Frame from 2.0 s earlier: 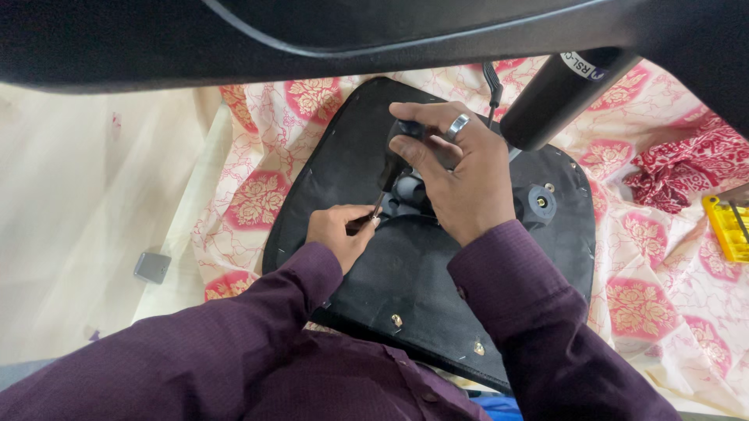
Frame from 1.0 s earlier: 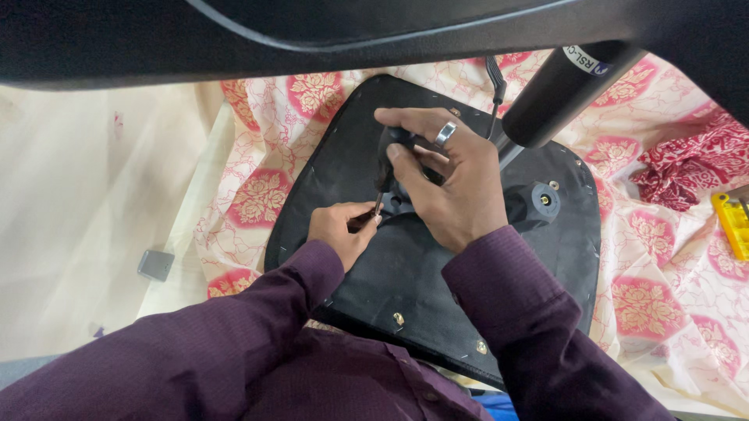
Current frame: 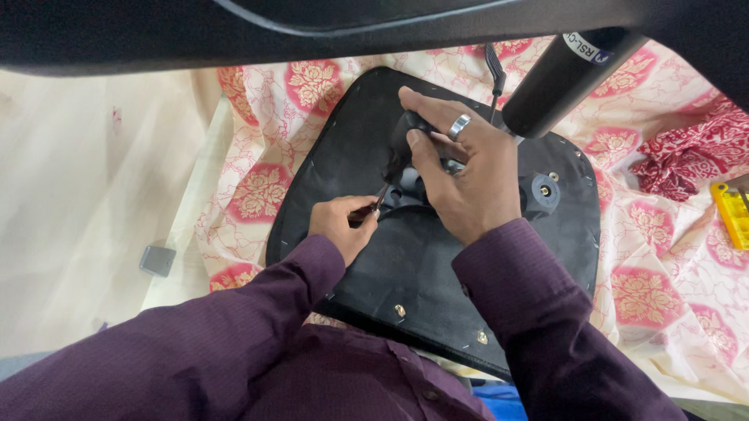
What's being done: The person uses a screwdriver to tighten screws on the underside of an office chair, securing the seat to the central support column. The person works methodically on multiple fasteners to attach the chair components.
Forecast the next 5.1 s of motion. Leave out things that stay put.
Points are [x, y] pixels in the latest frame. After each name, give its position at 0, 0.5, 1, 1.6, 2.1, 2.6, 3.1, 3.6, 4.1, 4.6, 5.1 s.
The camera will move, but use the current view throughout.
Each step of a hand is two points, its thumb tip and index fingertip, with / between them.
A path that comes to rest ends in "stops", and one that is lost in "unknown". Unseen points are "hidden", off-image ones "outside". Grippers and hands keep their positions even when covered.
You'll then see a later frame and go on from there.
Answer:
black-handled screwdriver: [399, 156] [400, 164] [395, 168] [395, 168] [387, 162] [382, 163] [390, 165] [389, 174] [386, 176] [385, 170] [385, 165]
right hand: [412, 138]/[404, 92] [420, 146]/[409, 118] [407, 164]/[398, 129] [413, 154]/[407, 124] [399, 148]/[392, 120] [397, 149]/[384, 111] [410, 152]/[405, 117] [395, 159]/[400, 132] [398, 152]/[387, 130] [404, 150]/[385, 123] [403, 153]/[395, 119]

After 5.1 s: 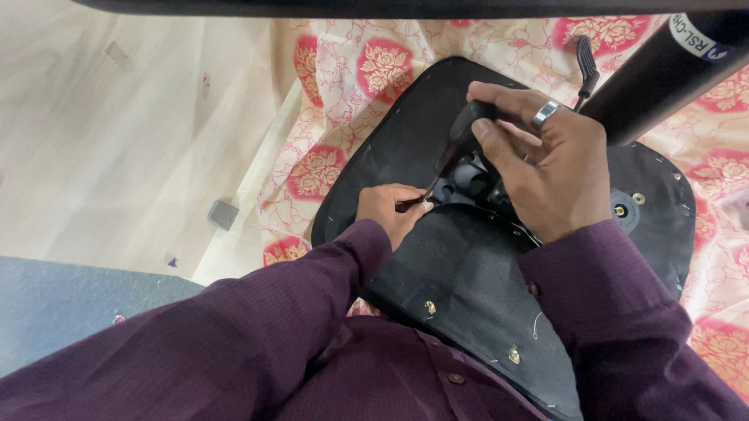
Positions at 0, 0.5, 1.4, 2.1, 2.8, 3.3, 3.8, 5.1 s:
black-handled screwdriver: [458, 144] [443, 151] [446, 147] [452, 148] [454, 148] [451, 147] [443, 152] [438, 148]
right hand: [480, 132]/[477, 95] [448, 138]/[449, 95] [466, 132]/[458, 91] [479, 134]/[465, 94] [472, 126]/[465, 95] [465, 139]/[463, 101] [442, 133]/[445, 106] [447, 140]/[439, 98]

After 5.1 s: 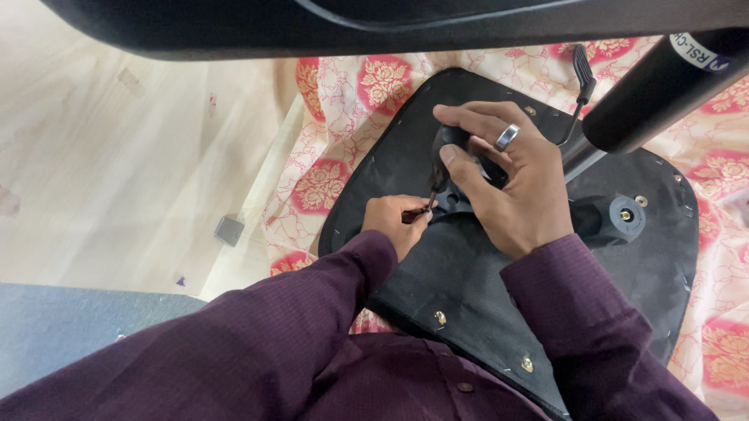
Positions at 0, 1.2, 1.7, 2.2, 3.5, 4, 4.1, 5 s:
black-handled screwdriver: [441, 165] [455, 160] [443, 166] [443, 159] [452, 165] [451, 161] [444, 164] [391, 232]
right hand: [449, 157]/[440, 118] [466, 138]/[462, 96] [435, 153]/[435, 117] [461, 154]/[449, 116] [453, 143]/[452, 116] [455, 140]/[452, 106] [448, 147]/[442, 109] [560, 51]/[547, 3]

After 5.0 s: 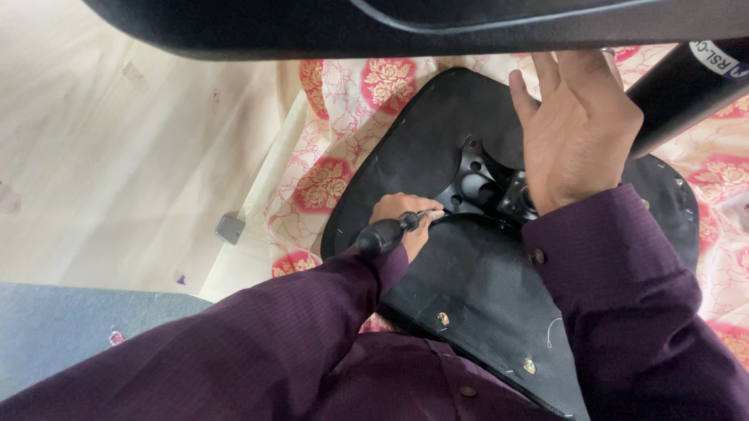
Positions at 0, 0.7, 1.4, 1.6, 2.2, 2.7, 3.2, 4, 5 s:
black-handled screwdriver: [392, 230] [392, 227] [390, 227] [389, 228] [392, 223] [393, 204] [415, 189] [478, 161] [488, 163]
right hand: [577, 50]/[561, 1] [583, 49]/[564, 5] [549, 60]/[536, 84] [538, 37]/[534, 88] [543, 65]/[545, 84] [418, 203]/[404, 159] [404, 218]/[397, 170] [485, 148]/[503, 113] [486, 158]/[495, 121]

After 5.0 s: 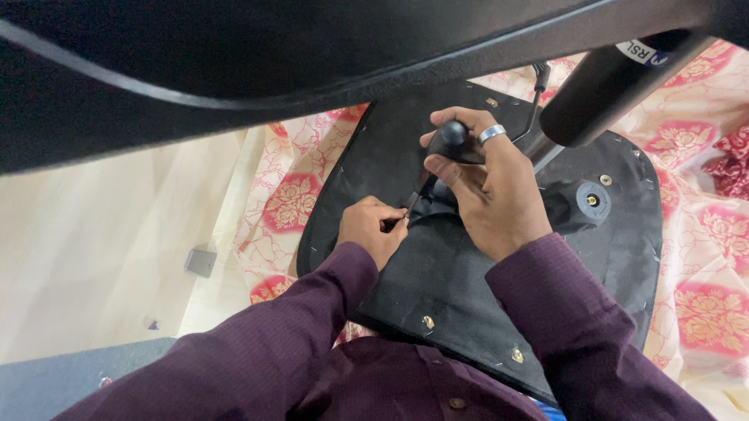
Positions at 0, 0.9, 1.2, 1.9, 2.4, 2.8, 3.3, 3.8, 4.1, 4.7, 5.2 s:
black-handled screwdriver: [434, 166] [432, 166] [436, 164] [438, 159] [446, 158] [449, 163] [448, 161] [445, 163] [445, 163] [448, 159] [435, 160]
right hand: [431, 162]/[435, 124] [433, 166]/[428, 121] [437, 160]/[436, 109] [418, 161]/[443, 118] [437, 155]/[451, 112] [441, 158]/[453, 118] [441, 158]/[452, 114] [438, 162]/[447, 118] [439, 162]/[449, 116] [441, 151]/[457, 106] [424, 159]/[434, 113]

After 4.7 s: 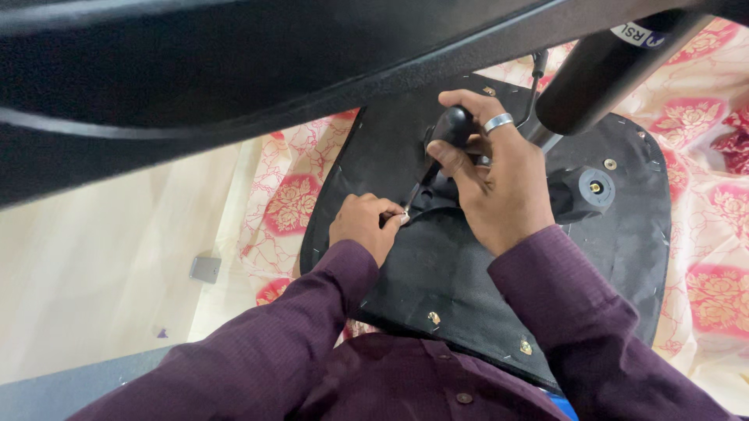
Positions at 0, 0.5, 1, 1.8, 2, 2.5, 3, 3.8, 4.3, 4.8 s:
black-handled screwdriver: [439, 156] [426, 157] [413, 161] [415, 161] [417, 158] [412, 160] [423, 159] [431, 155] [417, 159] [412, 155]
left hand: [404, 218]/[400, 217] [405, 220]/[401, 220] [408, 218]/[404, 216] [408, 218]/[405, 215] [407, 219]/[405, 213] [407, 219]/[405, 216] [419, 216]/[414, 206] [415, 215]/[409, 209] stops
right hand: [432, 147]/[445, 101] [414, 156]/[422, 109] [390, 170]/[401, 118] [407, 157]/[405, 97] [418, 146]/[411, 96] [414, 150]/[398, 111] [432, 147]/[421, 108] [492, 58]/[485, 15] [422, 156]/[394, 115] [428, 148]/[405, 100]

